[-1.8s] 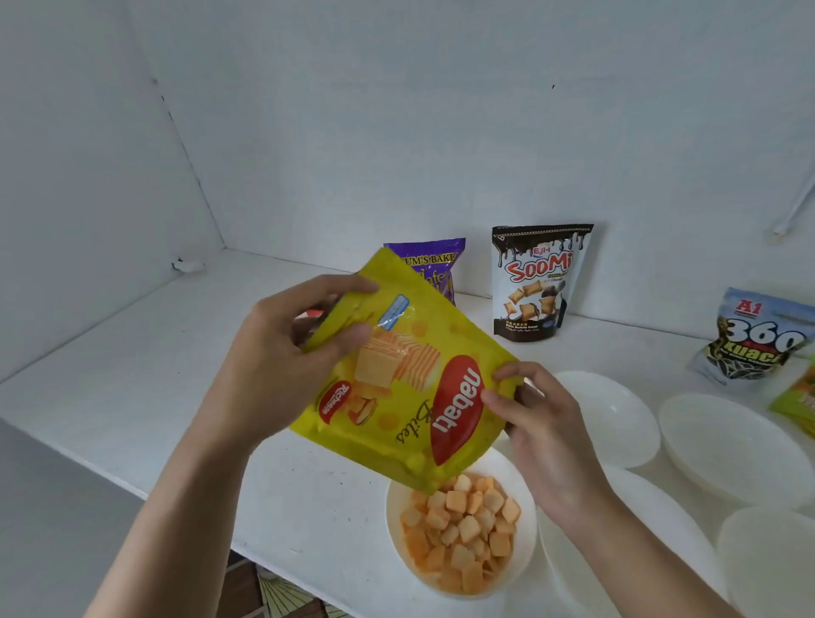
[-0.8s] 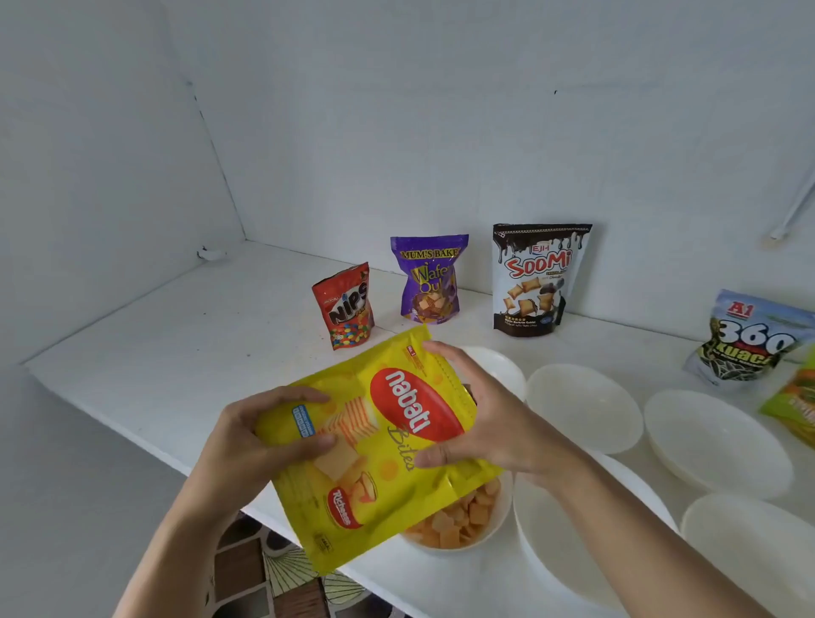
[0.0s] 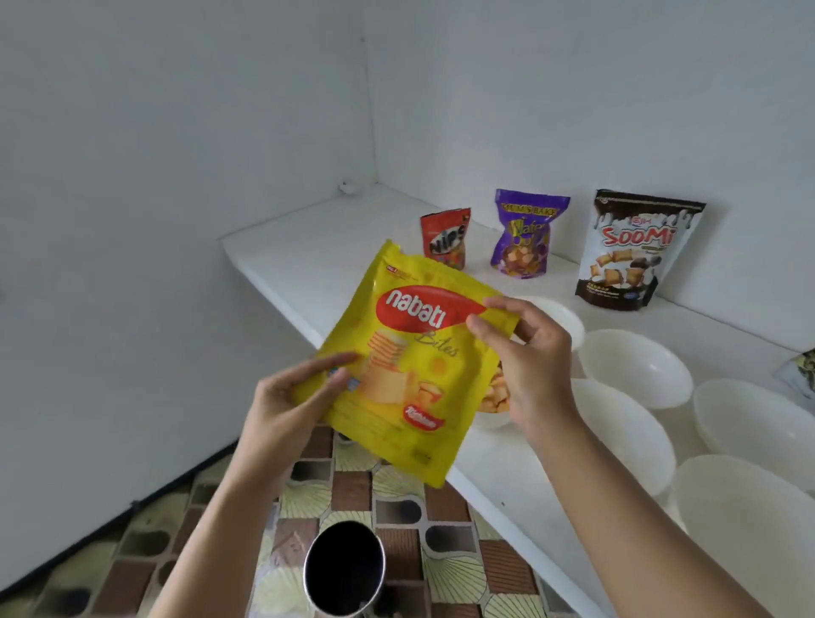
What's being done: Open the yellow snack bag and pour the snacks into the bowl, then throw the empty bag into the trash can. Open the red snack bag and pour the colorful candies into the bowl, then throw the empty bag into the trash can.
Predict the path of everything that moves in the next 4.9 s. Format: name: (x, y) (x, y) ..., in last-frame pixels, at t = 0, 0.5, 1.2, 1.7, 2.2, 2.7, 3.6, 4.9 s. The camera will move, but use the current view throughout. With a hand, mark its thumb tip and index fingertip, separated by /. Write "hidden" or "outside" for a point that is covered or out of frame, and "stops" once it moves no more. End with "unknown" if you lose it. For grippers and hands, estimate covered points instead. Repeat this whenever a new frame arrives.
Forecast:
yellow Nabati snack bag: (410, 361) (250, 437) (312, 527) (320, 557) (320, 557) hidden hidden hidden
red Nips candy bag: (446, 240) (446, 240) (446, 240) (446, 240) (446, 240) (446, 240) (446, 238) (404, 292)
left hand: (351, 379)/(357, 358) (220, 429)/(224, 408) (290, 529)/(296, 525) (289, 530)/(296, 518) (224, 374)/(226, 366) (357, 256)/(363, 261) (432, 214)/(440, 214) (392, 263)/(398, 259)
right hand: (466, 322)/(481, 304) (298, 375)/(291, 372) (335, 503)/(329, 501) (326, 512)/(322, 505) (275, 372)/(273, 361) (431, 252)/(425, 260) (458, 208)/(456, 210) (408, 263)/(401, 256)

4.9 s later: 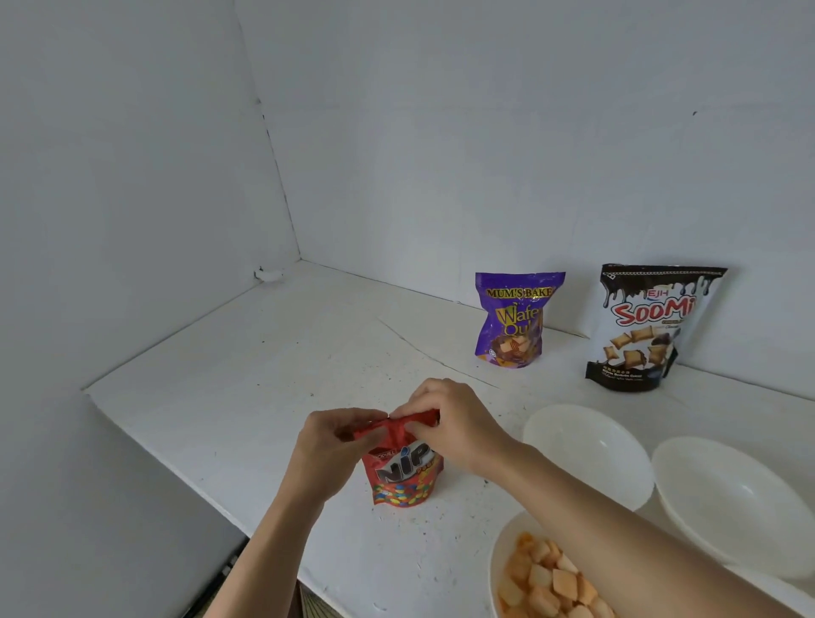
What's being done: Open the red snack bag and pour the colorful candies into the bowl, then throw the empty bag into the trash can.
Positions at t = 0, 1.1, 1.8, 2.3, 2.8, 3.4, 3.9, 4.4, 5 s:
red Nips candy bag: (402, 460) (401, 464) (400, 465) (404, 475) (405, 471) (412, 458) (433, 421) (491, 379) (541, 376)
left hand: (380, 425)/(386, 417) (383, 431)/(380, 418) (379, 420)/(380, 419) (381, 445)/(386, 439) (378, 433)/(397, 439) (385, 409)/(416, 407) (398, 359)/(411, 355) (453, 394)/(443, 375) (490, 364)/(496, 345)
right hand: (403, 421)/(389, 409) (395, 428)/(384, 425) (392, 430)/(386, 425) (388, 440)/(390, 436) (411, 438)/(413, 433) (419, 436)/(421, 426) (430, 378)/(438, 379) (537, 328)/(538, 338) (600, 352)/(614, 336)

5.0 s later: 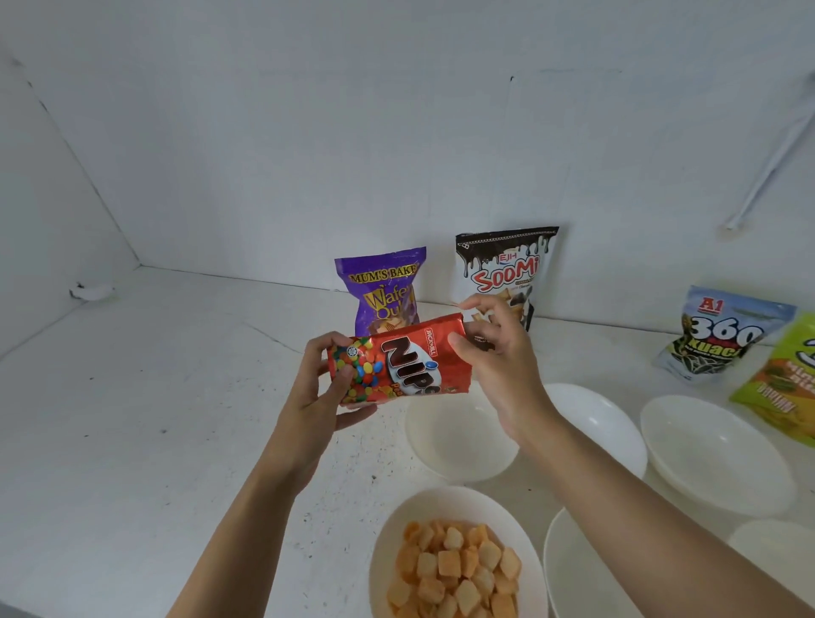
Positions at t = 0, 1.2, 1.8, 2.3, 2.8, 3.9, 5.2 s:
red Nips candy bag: (401, 363) (410, 345) (413, 368) (402, 300) (407, 342) (440, 330) (442, 367)
left hand: (347, 361)/(349, 340) (359, 314)/(371, 298) (371, 338)/(386, 323) (355, 258)/(369, 242) (374, 298)/(387, 285) (420, 319)/(435, 274) (430, 341)/(424, 321)
right hand: (451, 328)/(461, 310) (463, 334)/(464, 326) (462, 361)/(464, 352) (464, 303)/(470, 297) (464, 342)/(472, 337) (485, 356)/(492, 350) (444, 375)/(440, 371)

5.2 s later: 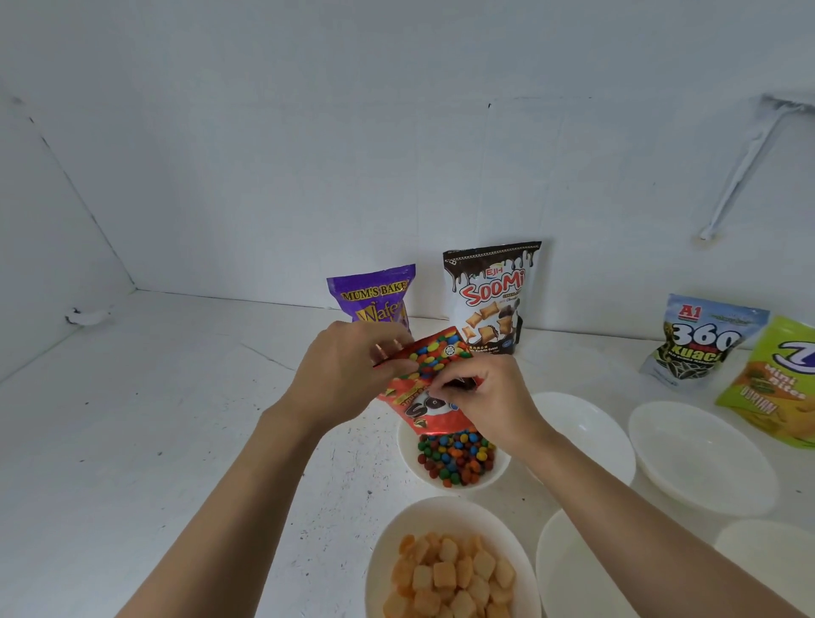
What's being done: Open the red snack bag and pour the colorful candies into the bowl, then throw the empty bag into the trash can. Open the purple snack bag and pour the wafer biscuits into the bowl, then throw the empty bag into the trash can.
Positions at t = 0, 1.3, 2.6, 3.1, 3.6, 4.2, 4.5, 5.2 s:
red Nips candy bag: (430, 380) (380, 406) outside outside outside hidden hidden hidden
purple Mum's Bake wafer bag: (373, 299) (373, 299) (373, 299) (373, 299) (373, 299) (373, 299) (373, 299) (377, 323)
left hand: (418, 355)/(412, 336) (370, 452)/(346, 413) outside outside outside outside (236, 529)/(258, 544) (356, 280)/(358, 283)
right hand: (434, 388)/(429, 384) (422, 384)/(431, 366) outside outside outside outside (363, 418)/(357, 425) (385, 285)/(385, 279)

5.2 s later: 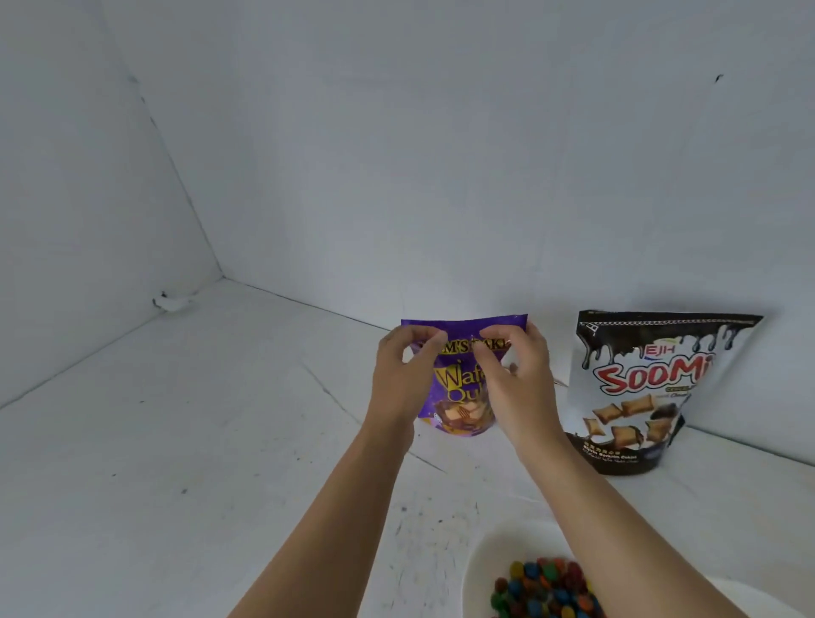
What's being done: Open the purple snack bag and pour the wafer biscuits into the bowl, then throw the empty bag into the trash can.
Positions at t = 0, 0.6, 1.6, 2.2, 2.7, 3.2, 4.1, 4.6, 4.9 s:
purple Mum's Bake wafer bag: (461, 376) (361, 444) (249, 583) (248, 589) (241, 585) (246, 582) (253, 597) (278, 603) (277, 581)
left hand: (440, 331)/(443, 335) (282, 398)/(296, 380) (171, 536)/(184, 524) (158, 558)/(151, 540) (138, 562)/(121, 556) (145, 562)/(132, 555) (159, 557)/(177, 578) (221, 598)/(232, 593) (210, 574)/(219, 569)
right hand: (481, 342)/(482, 332) (374, 404)/(375, 359) (194, 535)/(181, 515) (159, 548)/(155, 532) (167, 536)/(169, 526) (199, 523)/(185, 524) (222, 537)/(204, 555) (269, 552)/(237, 572) (311, 531)/(296, 541)

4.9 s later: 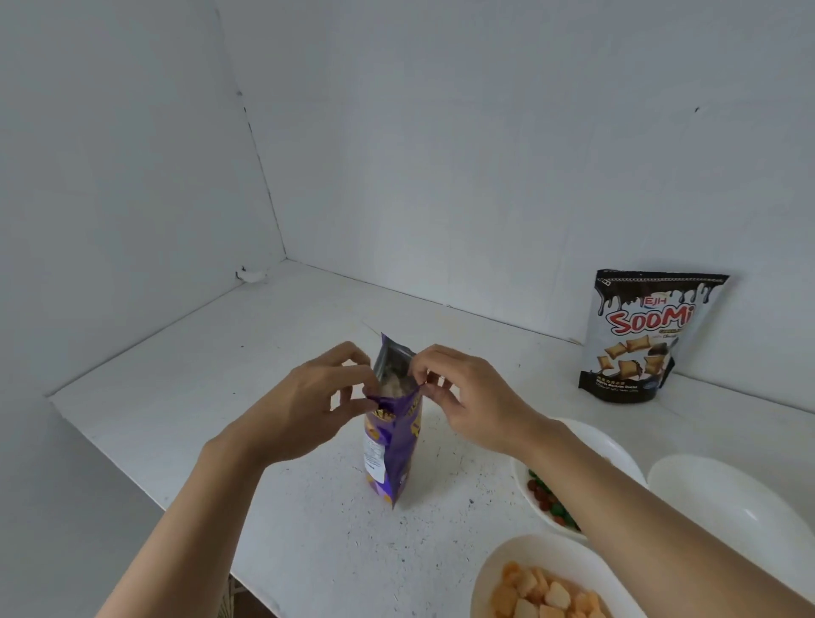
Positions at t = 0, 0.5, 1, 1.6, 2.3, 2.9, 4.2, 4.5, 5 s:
purple Mum's Bake wafer bag: (393, 431) (406, 438) (428, 485) (459, 459) (693, 414) outside outside outside outside
left hand: (372, 401)/(377, 398) (381, 393)/(394, 395) (425, 413)/(448, 419) (463, 373)/(453, 390) (644, 444)/(628, 399) (788, 534)/(705, 482) outside/(713, 597) outside/(750, 590) outside
right hand: (426, 387)/(422, 387) (433, 409)/(428, 391) (466, 430)/(441, 422) (491, 425)/(491, 420) (760, 336)/(768, 350) outside outside outside outside

